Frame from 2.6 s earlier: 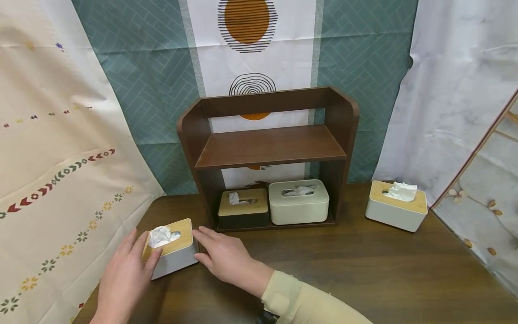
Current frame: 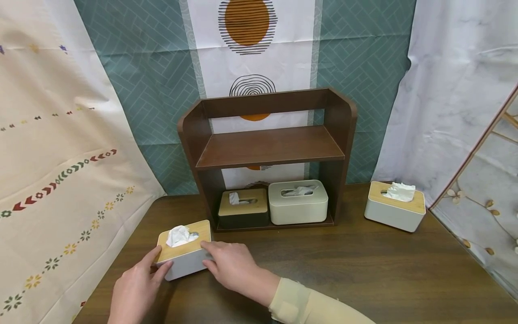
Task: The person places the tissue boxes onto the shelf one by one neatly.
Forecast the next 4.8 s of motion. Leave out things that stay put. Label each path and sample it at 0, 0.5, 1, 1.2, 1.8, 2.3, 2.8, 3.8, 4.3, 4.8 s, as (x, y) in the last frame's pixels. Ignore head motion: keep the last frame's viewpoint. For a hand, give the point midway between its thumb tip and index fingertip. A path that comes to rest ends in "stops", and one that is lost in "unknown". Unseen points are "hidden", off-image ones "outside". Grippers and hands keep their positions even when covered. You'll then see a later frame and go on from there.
white tissue box with wooden lid: (185, 248) (194, 245) (202, 240) (205, 234) (223, 209) (231, 173) (234, 151) (232, 141) stops
left hand: (162, 255) (169, 252) (176, 247) (179, 242) (193, 217) (202, 180) (206, 153) (210, 140) stops
right hand: (199, 254) (208, 247) (217, 239) (222, 235) (243, 212) (253, 176) (253, 148) (248, 132) stops

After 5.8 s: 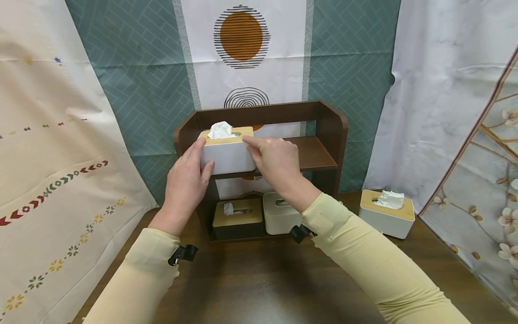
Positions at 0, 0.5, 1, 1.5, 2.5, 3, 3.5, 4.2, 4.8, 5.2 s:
left hand: (206, 150) (202, 152) (213, 168) (240, 190) (293, 213) (317, 220) (340, 224) (357, 225) (371, 222) (373, 218)
right hand: (243, 141) (248, 145) (261, 163) (278, 190) (329, 219) (357, 217) (379, 219) (396, 219) (400, 223) (400, 226)

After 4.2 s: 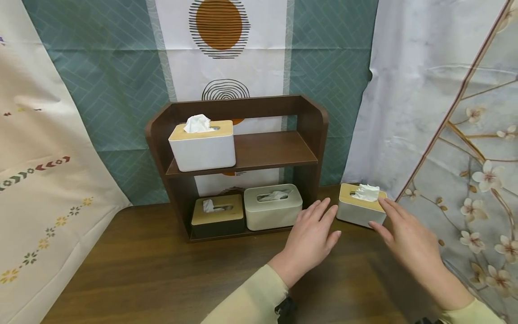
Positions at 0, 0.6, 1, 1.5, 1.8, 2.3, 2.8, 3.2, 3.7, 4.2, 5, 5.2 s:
white tissue box with wooden lid: (362, 205) (362, 205) (362, 205) (362, 205) (362, 205) (363, 204) (364, 204) (363, 204) (363, 207) (362, 211) (358, 221) (356, 222)
left hand: (336, 219) (349, 215) (351, 212) (351, 208) (351, 209) (349, 209) (349, 211) (349, 212) (348, 215) (348, 221) (342, 229) (340, 231)
right hand: (373, 213) (375, 216) (376, 218) (375, 217) (374, 216) (373, 217) (373, 217) (372, 217) (372, 218) (372, 224) (370, 233) (370, 236)

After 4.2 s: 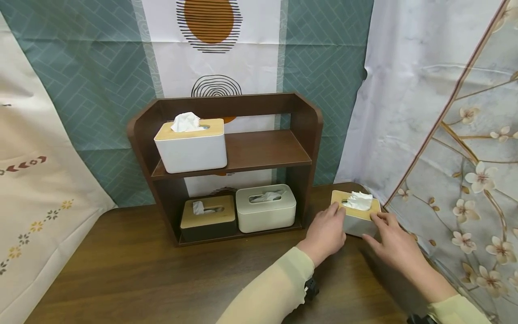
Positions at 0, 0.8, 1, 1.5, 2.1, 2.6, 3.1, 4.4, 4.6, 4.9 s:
white tissue box with wooden lid: (356, 212) (353, 222) (351, 224) (348, 227) (348, 230) (348, 231) (348, 231) (354, 232) (354, 231) (349, 229)
left hand: (342, 222) (336, 231) (334, 233) (331, 237) (330, 237) (330, 237) (330, 236) (331, 231) (330, 229) (325, 228)
right hand: (366, 225) (364, 235) (364, 237) (361, 242) (363, 241) (364, 239) (364, 240) (374, 237) (374, 236) (371, 234)

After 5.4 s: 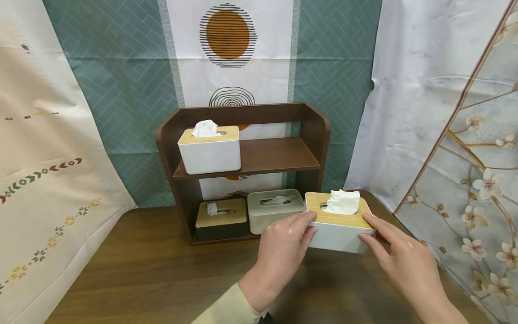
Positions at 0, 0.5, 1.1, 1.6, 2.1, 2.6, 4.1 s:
white tissue box with wooden lid: (338, 222) (325, 214) (312, 200) (297, 180) (292, 161) (288, 149) (282, 147)
left hand: (315, 222) (302, 218) (285, 204) (270, 184) (265, 163) (262, 150) (258, 144)
right hand: (361, 228) (350, 221) (335, 204) (322, 180) (314, 158) (307, 145) (299, 139)

